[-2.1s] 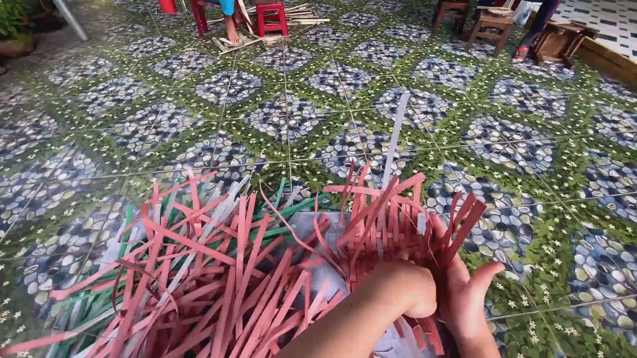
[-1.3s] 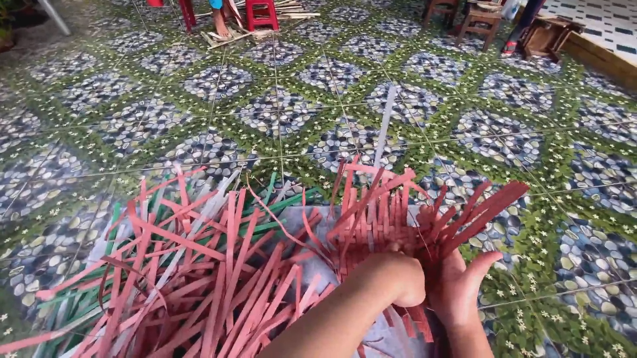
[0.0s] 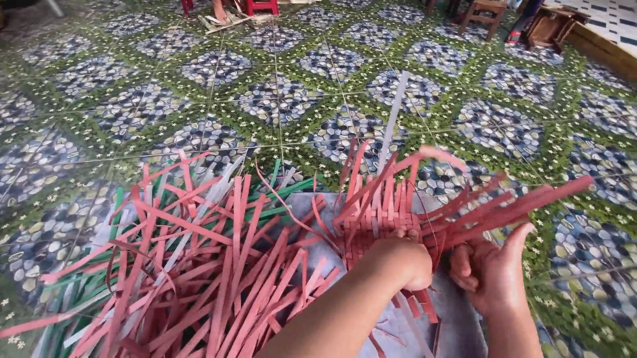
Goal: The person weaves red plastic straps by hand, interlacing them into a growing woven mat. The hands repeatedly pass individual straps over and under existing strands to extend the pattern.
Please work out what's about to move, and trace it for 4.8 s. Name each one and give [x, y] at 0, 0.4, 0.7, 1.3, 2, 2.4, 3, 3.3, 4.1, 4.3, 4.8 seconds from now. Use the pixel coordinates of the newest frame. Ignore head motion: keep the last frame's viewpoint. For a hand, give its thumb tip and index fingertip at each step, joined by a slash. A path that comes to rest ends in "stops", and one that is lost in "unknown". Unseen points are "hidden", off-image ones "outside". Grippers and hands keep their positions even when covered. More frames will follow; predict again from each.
red plastic strap: hidden [441, 354] [464, 338] [462, 243] [453, 241] [448, 233] [434, 227] [435, 226] [435, 237] [439, 240] [439, 246]
left hand: [415, 272]/[414, 234] [416, 273]/[424, 242] [409, 276]/[417, 237] [407, 274]/[419, 242] [401, 278]/[418, 242] [405, 281]/[416, 244] [403, 279]/[416, 247] [402, 279]/[416, 247] [415, 277]/[420, 242] [418, 276]/[418, 240] [410, 274]/[420, 243]
right hand: [531, 225]/[466, 271] [433, 347]/outside [521, 311]/[510, 322] [462, 186]/[455, 188] [430, 183]/[431, 185] [466, 173]/[433, 176] [474, 178]/[444, 182] [476, 178]/[444, 184] [485, 254]/[449, 227] [446, 291]/[451, 273] [444, 273]/[435, 267]

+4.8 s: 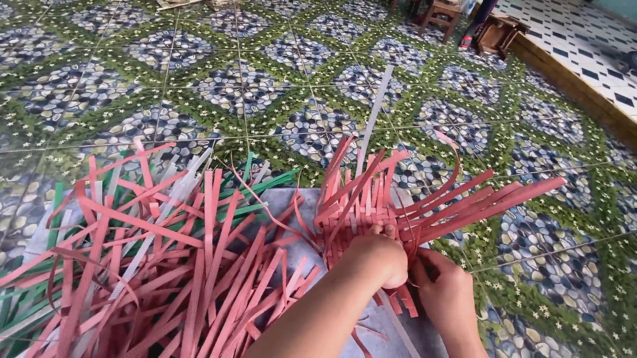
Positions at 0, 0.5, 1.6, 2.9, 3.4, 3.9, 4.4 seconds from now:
red plastic strap: [413, 239] [411, 235] [417, 232] [410, 230] [406, 217] hidden hidden
red plastic strap: hidden hidden [491, 324] [438, 292] [443, 288] [434, 293] [419, 297]
left hand: [388, 267]/[395, 236] [389, 268]/[394, 239] [394, 268]/[397, 238] [403, 254]/[405, 240] [397, 256]/[394, 248] [404, 266]/[423, 227] [381, 255]/[407, 226]
right hand: [418, 265]/[410, 260] [416, 264]/[408, 254] [478, 336]/[479, 300] [431, 265]/[427, 275] [438, 269]/[430, 259] [428, 276]/[428, 289] [425, 270]/[440, 298]

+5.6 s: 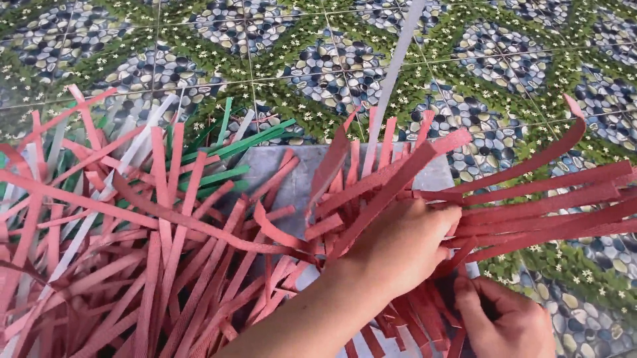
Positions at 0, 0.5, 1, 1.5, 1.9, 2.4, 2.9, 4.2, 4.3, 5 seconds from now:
red plastic strap: [463, 293] [460, 289] [460, 287] [461, 279] [476, 281] [471, 276] stops
left hand: [444, 254]/[439, 239] [440, 251]/[433, 237] [435, 239]/[438, 235] [441, 249]/[441, 234] [438, 249]/[439, 234] [439, 250]/[443, 226] [433, 242]/[434, 234] [435, 240]/[444, 233] [435, 238]/[449, 230] [441, 238]/[447, 226]
right hand: [462, 282]/[473, 317] [459, 277]/[480, 322] [459, 280]/[476, 321] [461, 278]/[471, 318] [473, 264]/[476, 283] [470, 252]/[485, 276] [466, 257]/[466, 286] [472, 254]/[471, 261] [472, 255]/[467, 261] [467, 263]/[476, 245]

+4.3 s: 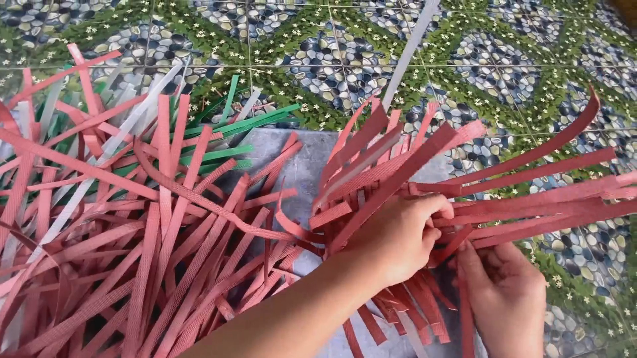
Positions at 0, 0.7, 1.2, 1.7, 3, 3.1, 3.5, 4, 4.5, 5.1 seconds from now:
red plastic strap: [463, 268] [465, 265] [464, 262] [463, 262] [468, 249] [467, 248] [464, 249] [464, 248] [465, 245] [467, 242]
left hand: [433, 228]/[447, 221] [438, 228]/[444, 218] [433, 222]/[449, 203] [432, 214]/[446, 203] [438, 208]/[445, 211] [438, 208]/[447, 207] [437, 214]/[445, 201] [432, 211]/[441, 202] [435, 210]/[437, 175] [437, 193]/[442, 183]
right hand: [465, 247]/[460, 253] [460, 254]/[468, 238] [462, 249]/[476, 238] [459, 246]/[465, 242] [469, 253]/[495, 254] [467, 247]/[496, 254] [462, 252]/[488, 255] [464, 255]/[489, 248] [465, 253]/[489, 247] [468, 247]/[511, 240]

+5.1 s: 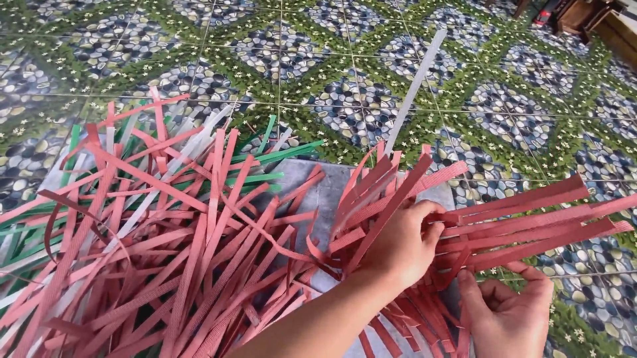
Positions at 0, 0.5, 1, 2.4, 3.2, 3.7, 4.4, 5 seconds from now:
left hand: [438, 223]/[443, 215] [444, 210]/[440, 227] [441, 207]/[446, 219] [446, 223]/[450, 217] [443, 217]/[451, 205] [445, 218]/[452, 217] [441, 218]/[454, 218] [463, 215]/[455, 220]
right hand: [467, 275]/[506, 270] [465, 280]/[500, 274] [463, 278]/[493, 270] [464, 279]/[476, 273] [465, 280]/[480, 277] [469, 273]/[473, 266] [470, 272]/[474, 264] [469, 276]/[494, 269]

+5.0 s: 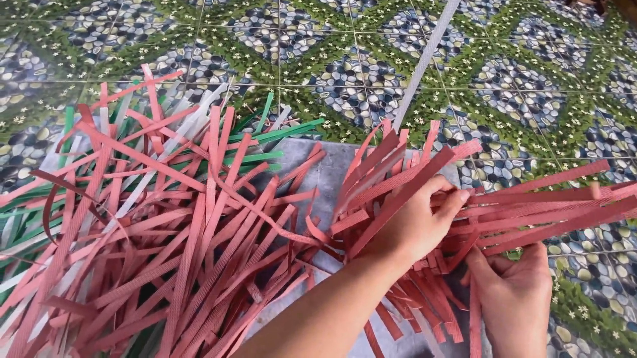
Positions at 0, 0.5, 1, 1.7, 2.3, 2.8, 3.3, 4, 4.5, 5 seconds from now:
red plastic strap: [474, 251] [468, 252] [470, 259] [473, 257] [466, 257] [466, 256] [460, 258] [463, 259] [465, 257] [459, 259]
left hand: [466, 191]/[458, 197] [466, 189]/[464, 191] [453, 174]/[449, 187] [440, 190]/[439, 208] [410, 228]/[428, 219] [413, 244]/[426, 231] [408, 260]/[440, 188] [406, 236]/[451, 176] [403, 240]/[439, 179] [413, 223]/[433, 186]
right hand: [471, 253]/[497, 246] [460, 244]/[500, 241] [466, 272]/[484, 254] [471, 271]/[475, 281] [464, 273]/[465, 267] [469, 260]/[465, 258] [459, 266]/[459, 275] [461, 263]/[459, 271] [468, 265]/[462, 267] [460, 271]/[456, 271]

